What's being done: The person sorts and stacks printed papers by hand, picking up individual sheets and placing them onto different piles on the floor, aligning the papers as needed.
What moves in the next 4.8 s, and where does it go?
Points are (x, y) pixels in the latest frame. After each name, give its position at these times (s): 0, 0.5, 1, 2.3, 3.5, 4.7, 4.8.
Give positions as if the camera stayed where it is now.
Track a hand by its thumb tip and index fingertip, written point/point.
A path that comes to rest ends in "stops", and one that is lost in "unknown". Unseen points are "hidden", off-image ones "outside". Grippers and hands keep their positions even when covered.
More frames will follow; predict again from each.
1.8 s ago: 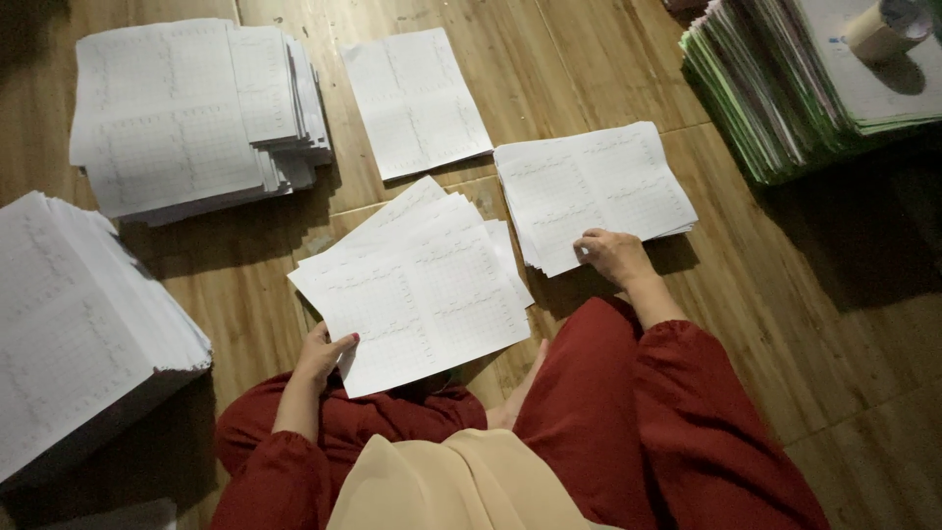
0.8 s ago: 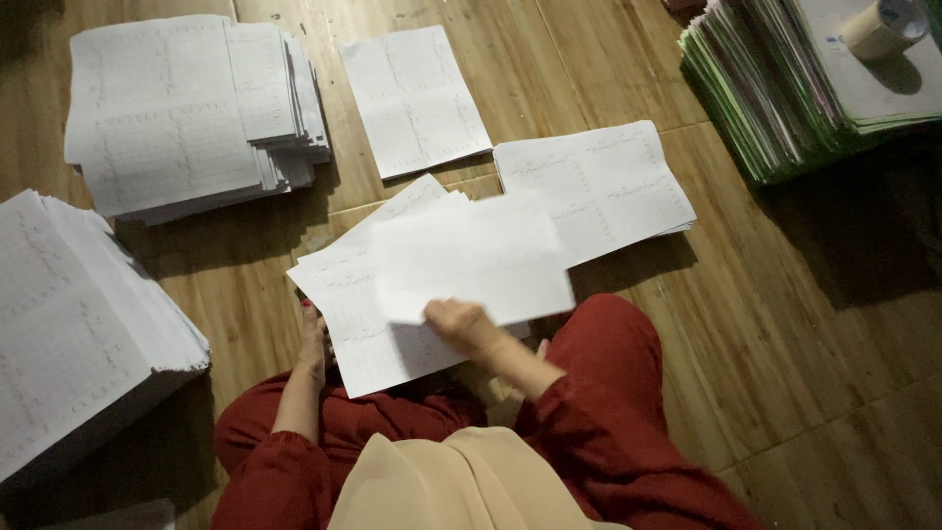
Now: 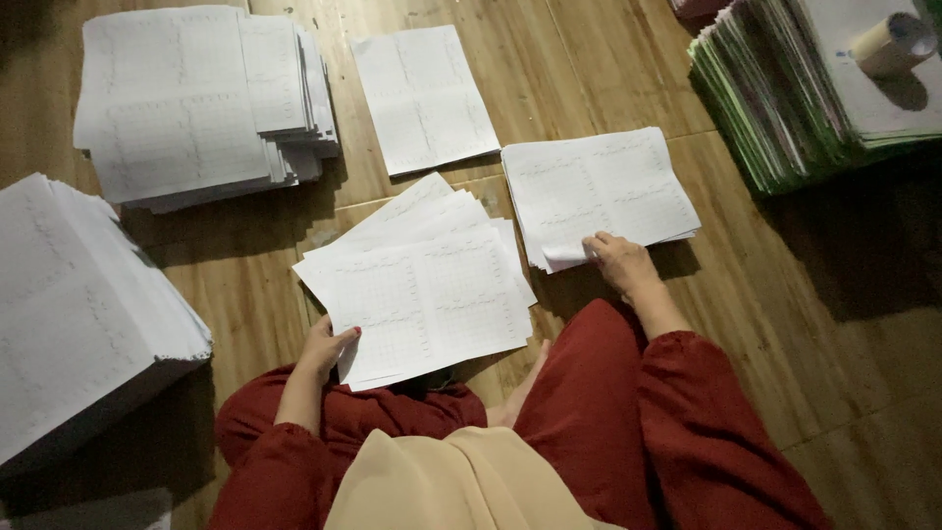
bundle of white printed sheets: (421, 294) (400, 294) (409, 279) (420, 261) (404, 244) (172, 54) (170, 55)
white printed sheet: (599, 194) (461, 261) hidden hidden hidden hidden hidden
left hand: (360, 336)/(347, 323) (320, 288)/(340, 304) (337, 326)/(328, 321) (323, 282)/(310, 283) (315, 289)/(309, 281) (265, 268)/(304, 259) (274, 271)/(309, 261)
right hand: (597, 261)/(589, 245) (441, 316)/(439, 317) (501, 273)/(548, 240) (505, 260)/(510, 245) (509, 265)/(500, 238) (272, 73)/(285, 70) (278, 71)/(295, 66)

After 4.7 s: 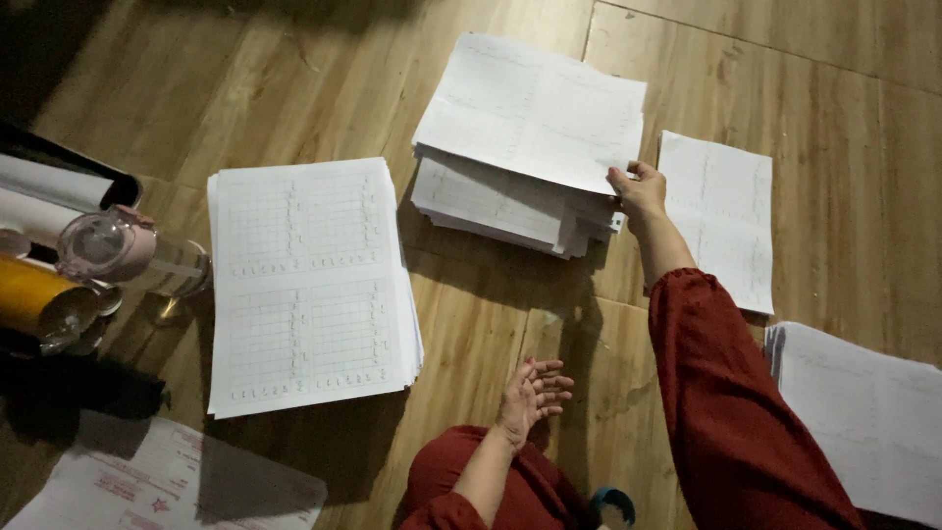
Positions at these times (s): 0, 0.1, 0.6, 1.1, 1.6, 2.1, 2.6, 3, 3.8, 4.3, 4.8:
bundle of white printed sheets: (533, 115) (532, 117) (555, 175) stops
bundle of white printed sheets: hidden hidden hidden hidden hidden (891, 438) (884, 447) (636, 400) (598, 435) (609, 424) (609, 434)
small teal cup: (612, 506) (612, 506) (641, 525) outside outside stops
white printed sheet: hidden hidden hidden hidden hidden hidden hidden outside (730, 450) hidden hidden
white printed sheet: hidden hidden hidden hidden hidden hidden hidden hidden (940, 475) (913, 468) (766, 457)
left hand: (528, 361)/(559, 364) (528, 362)/(558, 363) (527, 377)/(541, 373) (538, 396)/(538, 388) (541, 402)/(541, 395) (565, 432)/(559, 414) (658, 477)/(648, 473) (593, 428)/(568, 410) (551, 395)/(551, 399) (539, 422)/(526, 407) (541, 398)/(537, 408)
right hand: (614, 171)/(622, 168) (623, 172)/(635, 170) outside/(617, 524) outside/(635, 515) (665, 513)/(667, 510) (821, 493)/(835, 465) (813, 490)/(812, 495) (755, 512)/(769, 465) (670, 480)/(656, 473) (831, 529)/(871, 475) (714, 490)/(707, 481)

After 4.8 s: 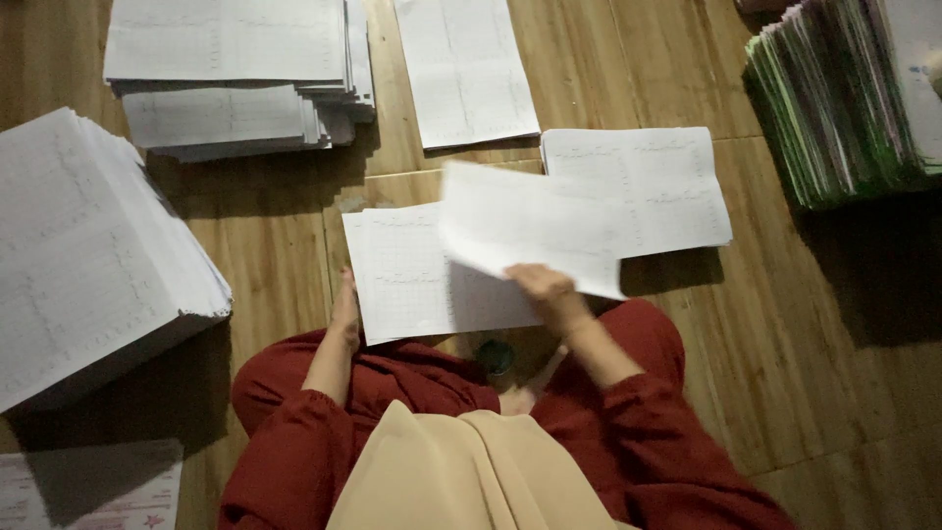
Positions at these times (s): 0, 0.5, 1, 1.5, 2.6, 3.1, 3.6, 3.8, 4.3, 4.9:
bundle of white printed sheets: (434, 277) (446, 276) (448, 275) (457, 275) stops
white printed sheet: (636, 188) (636, 188) (562, 234) hidden hidden hidden hidden hidden hidden hidden
white printed sheet: hidden hidden hidden hidden (637, 195) (595, 215) hidden hidden hidden hidden
white printed sheet: hidden hidden hidden hidden hidden hidden (640, 193) (635, 191) (565, 221) hidden
left hand: (351, 267)/(368, 283) (375, 297)/(367, 288) (366, 280)/(377, 285) (381, 297)/(373, 289) (383, 300)/(373, 289) (375, 290)/(374, 290) (382, 300)/(375, 290) (377, 300)/(369, 288) (359, 275)/(370, 282) (381, 301)/(372, 292)
right hand: (517, 280)/(508, 274) (571, 275)/(587, 216) (539, 278)/(529, 272) (547, 274)/(567, 219) (576, 271)/(589, 228) (582, 271)/(577, 270) (498, 285)/(500, 271) (624, 276)/(637, 221) (556, 276)/(548, 269) (610, 270)/(631, 210)

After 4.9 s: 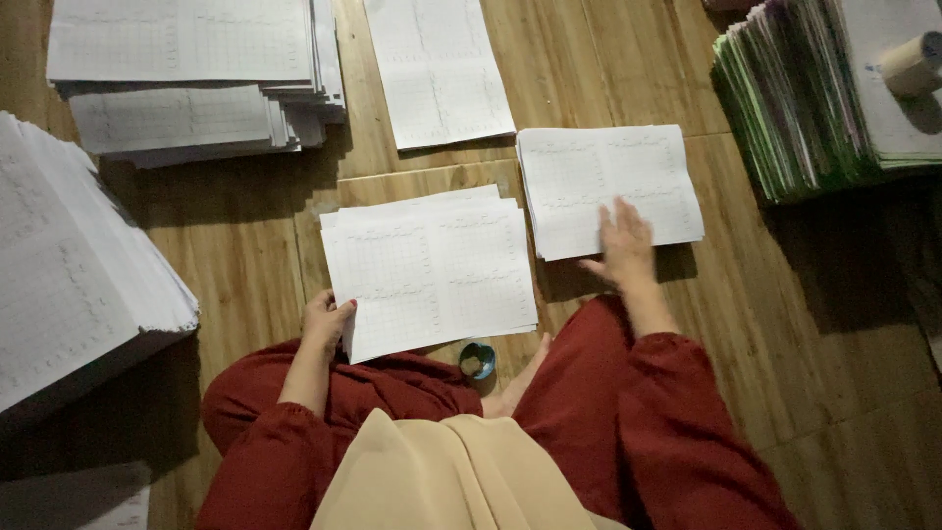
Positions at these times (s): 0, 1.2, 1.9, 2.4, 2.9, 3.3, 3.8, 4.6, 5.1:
bundle of white printed sheets: (430, 275) (430, 283) (427, 279) (429, 285) (413, 287) (428, 285) (422, 281) stops
white printed sheet: hidden hidden (609, 190) (602, 207) (453, 270) hidden hidden hidden hidden
left hand: (353, 303)/(343, 294) (353, 305)/(342, 296) (350, 304)/(341, 296) (348, 307)/(340, 299) (320, 281)/(334, 300) (356, 314)/(342, 307) (349, 306)/(339, 303) stops
right hand: (582, 266)/(601, 206) (607, 269)/(604, 243) (456, 308)/(458, 296) (583, 269)/(580, 266) (413, 327)/(416, 331) (412, 333)/(416, 322) (594, 278)/(587, 250) (511, 285)/(511, 240) (607, 274)/(603, 235)

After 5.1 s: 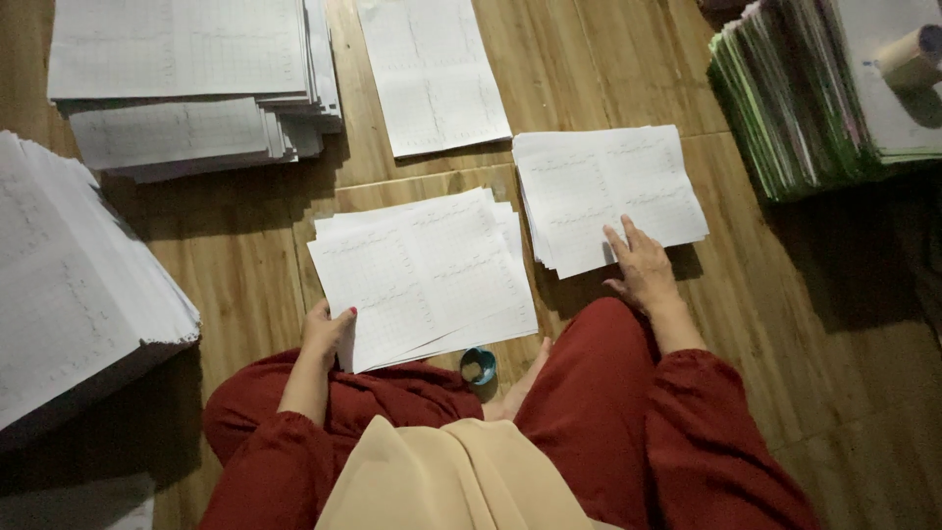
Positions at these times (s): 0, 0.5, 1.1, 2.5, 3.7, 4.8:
bundle of white printed sheets: (424, 281) (423, 280) (409, 294) (402, 296) (406, 282) (426, 259)
white printed sheet: (609, 199) (612, 199) (498, 243) hidden hidden hidden
white printed sheet: hidden hidden (611, 193) (472, 250) hidden hidden
white printed sheet: hidden hidden hidden (607, 197) (470, 236) hidden
left hand: (354, 310)/(343, 304) (351, 312)/(342, 304) (320, 280)/(344, 296) (300, 281)/(334, 291) (317, 266)/(334, 279) (289, 266)/(304, 258)
right hand: (612, 273)/(606, 234) (590, 266)/(585, 222) (487, 290)/(471, 288) (458, 293)/(451, 293) (472, 285)/(467, 285) (515, 262)/(514, 237)

